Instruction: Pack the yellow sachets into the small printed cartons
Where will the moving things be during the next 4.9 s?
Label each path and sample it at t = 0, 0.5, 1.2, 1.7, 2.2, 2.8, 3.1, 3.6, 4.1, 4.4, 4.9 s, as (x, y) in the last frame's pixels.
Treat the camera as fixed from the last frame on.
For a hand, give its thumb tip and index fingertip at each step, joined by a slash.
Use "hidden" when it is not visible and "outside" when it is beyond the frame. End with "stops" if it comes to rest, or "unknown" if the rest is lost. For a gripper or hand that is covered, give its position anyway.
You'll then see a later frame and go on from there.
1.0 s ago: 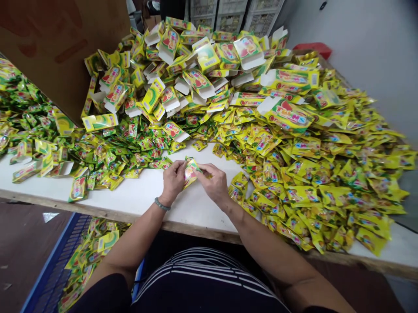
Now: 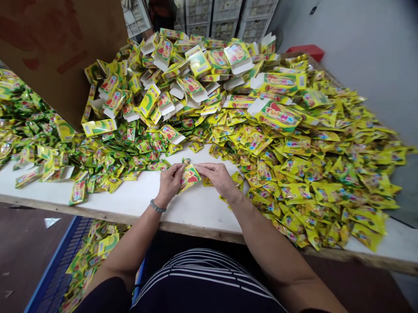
small printed yellow carton: (189, 177) (189, 178) (169, 191) hidden hidden hidden hidden hidden hidden hidden hidden
small printed yellow carton: (171, 134) (171, 134) (171, 134) (171, 134) (171, 134) (171, 134) (171, 134) (171, 134) (170, 135) (177, 140) (185, 151)
small green sachet: (186, 161) (186, 161) (186, 161) (186, 161) (199, 166) (196, 167) (193, 166) (195, 165) (200, 164) (201, 163) hidden
yellow sachet: (207, 181) hidden hidden (206, 176) (207, 178) (207, 179) (209, 169) (206, 163) (206, 162) (207, 160) (220, 153)
left hand: (184, 167)/(187, 167) (184, 168)/(188, 170) (167, 180)/(169, 178) (177, 166)/(168, 171) (203, 169)/(196, 165) (200, 169)/(193, 165) (197, 165)/(189, 164) (203, 167)/(193, 163) (175, 150)/(176, 136) (174, 145)/(175, 137) (189, 157)/(187, 152)
right hand: (195, 167)/(191, 166) (193, 169)/(190, 168) (192, 173)/(188, 170) (202, 177)/(204, 170) (201, 162)/(199, 164) (203, 172)/(207, 167) (203, 169)/(209, 167) (200, 161)/(206, 163) (202, 162)/(203, 159) (203, 161)/(203, 159) (212, 154)/(211, 151)

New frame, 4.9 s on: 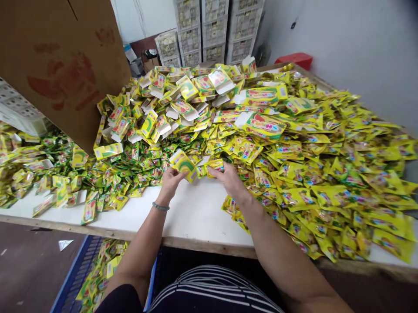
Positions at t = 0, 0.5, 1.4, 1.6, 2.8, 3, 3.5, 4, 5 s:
small printed yellow carton: (184, 165) (184, 168) (195, 186) (193, 186) (187, 183) (190, 185) (193, 188) (191, 187) (128, 227)
yellow sachet: (215, 165) (199, 172) (202, 172) (200, 173) hidden hidden hidden hidden hidden
left hand: (188, 171)/(186, 166) (184, 167)/(183, 168) (200, 183)/(198, 178) (198, 180)/(197, 177) (192, 176)/(188, 169) (193, 176)/(190, 171) (195, 177)/(191, 172) (191, 176)/(190, 170) (143, 219)/(143, 215)
right hand: (208, 167)/(208, 164) (197, 176)/(196, 174) (202, 174)/(203, 173) (202, 171)/(199, 170) (195, 175)/(196, 176) (196, 176)/(194, 172) (197, 176)/(196, 176) (198, 178)/(192, 174) (196, 177)/(193, 169)

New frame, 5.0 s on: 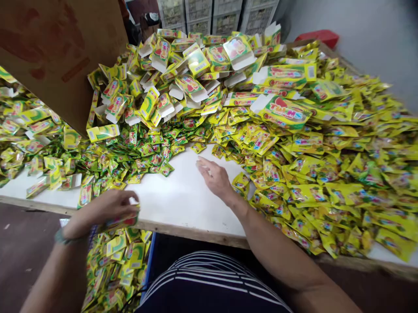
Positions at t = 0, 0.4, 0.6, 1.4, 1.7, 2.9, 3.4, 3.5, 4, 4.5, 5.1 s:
small printed yellow carton: (149, 103) (149, 103) (149, 103) (149, 103) (149, 103) (149, 103) (152, 106) (148, 113) (196, 176) (196, 179) (194, 181)
small green sachet: (167, 170) (167, 170) (173, 170) (190, 171) (190, 175) hidden hidden hidden hidden hidden hidden
yellow sachet: (199, 148) (194, 149) (196, 151) (203, 168) (196, 170) (201, 169) (200, 166) (200, 168) (211, 163) (203, 165) hidden
left hand: (141, 208)/(141, 203) (172, 174)/(173, 174) (183, 180)/(188, 179) (192, 166)/(184, 165) (192, 168)/(187, 167) (181, 158)/(177, 149) (158, 117)/(151, 107) (161, 122)/(155, 116) (202, 179)/(198, 174) (204, 181)/(200, 173) (202, 183)/(201, 175)
right hand: (198, 166)/(195, 157) (195, 155)/(193, 146) (195, 160)/(193, 156) (201, 162)/(208, 166) (196, 164)/(206, 169) (197, 168)/(199, 165) (198, 164)/(199, 167) (198, 164)/(200, 168) (207, 160)/(209, 161) (203, 161)/(205, 164) (200, 166)/(204, 169)

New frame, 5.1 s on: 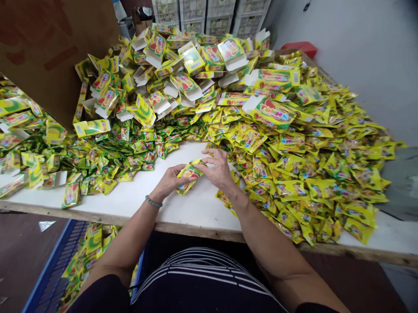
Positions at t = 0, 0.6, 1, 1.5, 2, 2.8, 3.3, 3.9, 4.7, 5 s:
small printed yellow carton: (188, 178) (183, 172) (185, 175) (187, 178) (186, 179) (173, 185) hidden hidden hidden hidden
small green sachet: hidden hidden hidden hidden hidden hidden hidden (177, 168) (189, 169) (185, 164)
yellow sachet: hidden hidden hidden hidden hidden hidden (208, 169) (202, 163) (206, 162) (195, 170)
left hand: (197, 180)/(196, 172) (187, 165)/(179, 153) (189, 166)/(182, 157) (191, 169)/(184, 160) (188, 168)/(184, 161) (175, 175)/(170, 166) (115, 182)/(108, 178) (172, 168)/(174, 158) (192, 159)/(185, 173) (196, 163)/(191, 167)
right hand: (195, 164)/(198, 167) (192, 164)/(188, 163) (193, 165)/(187, 160) (194, 165)/(190, 164) (194, 168)/(189, 166) (188, 177)/(189, 165) (191, 187)/(199, 173) (205, 166)/(203, 156) (198, 168)/(190, 163) (195, 175)/(187, 162)

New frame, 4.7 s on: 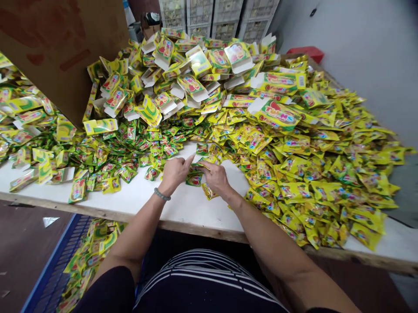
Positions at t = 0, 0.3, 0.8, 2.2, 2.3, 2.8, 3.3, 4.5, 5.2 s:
small printed yellow carton: (149, 111) (149, 111) (149, 111) (149, 111) (149, 112) (182, 157) (199, 174) (195, 170) (193, 174)
yellow sachet: (210, 162) (199, 169) (210, 163) (202, 167) (200, 168) (209, 156) (214, 161) hidden hidden
left hand: (196, 158)/(189, 171) (201, 162)/(195, 166) (197, 164)/(190, 163) (153, 133)/(155, 117) (142, 125)/(147, 111) (181, 151)/(180, 150) (199, 167)/(198, 165) (194, 162)/(188, 153) (195, 164)/(192, 160)
right hand: (202, 168)/(194, 162) (199, 174)/(191, 161) (207, 169)/(205, 163) (200, 165)/(204, 170) (198, 166)/(203, 171) (209, 156)/(211, 158) (210, 159)/(214, 164) (203, 161)/(203, 154) (201, 165)/(197, 158)

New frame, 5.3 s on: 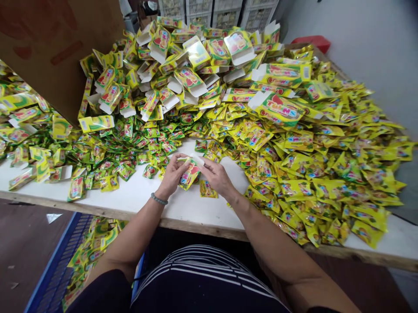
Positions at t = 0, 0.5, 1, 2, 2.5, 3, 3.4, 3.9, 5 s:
small green sachet: hidden hidden hidden hidden (195, 165) (195, 165) (195, 165) (204, 161) (199, 165)
yellow sachet: hidden hidden hidden (171, 176) (175, 175) (178, 163) (182, 158) (178, 157) (181, 165)
left hand: (192, 162)/(187, 157) (194, 166)/(191, 160) (194, 166)/(194, 162) (144, 182)/(135, 191) (179, 175)/(172, 166) (181, 160)/(172, 159) (181, 160)/(171, 157) (178, 160)/(169, 156) (147, 138)/(141, 133)
right hand: (198, 165)/(193, 157) (199, 165)/(197, 164) (200, 169)/(194, 166) (186, 175)/(196, 170) (190, 180)/(197, 173) (200, 175)/(196, 171) (202, 172)/(195, 165) (210, 158)/(208, 154) (199, 165)/(201, 164)

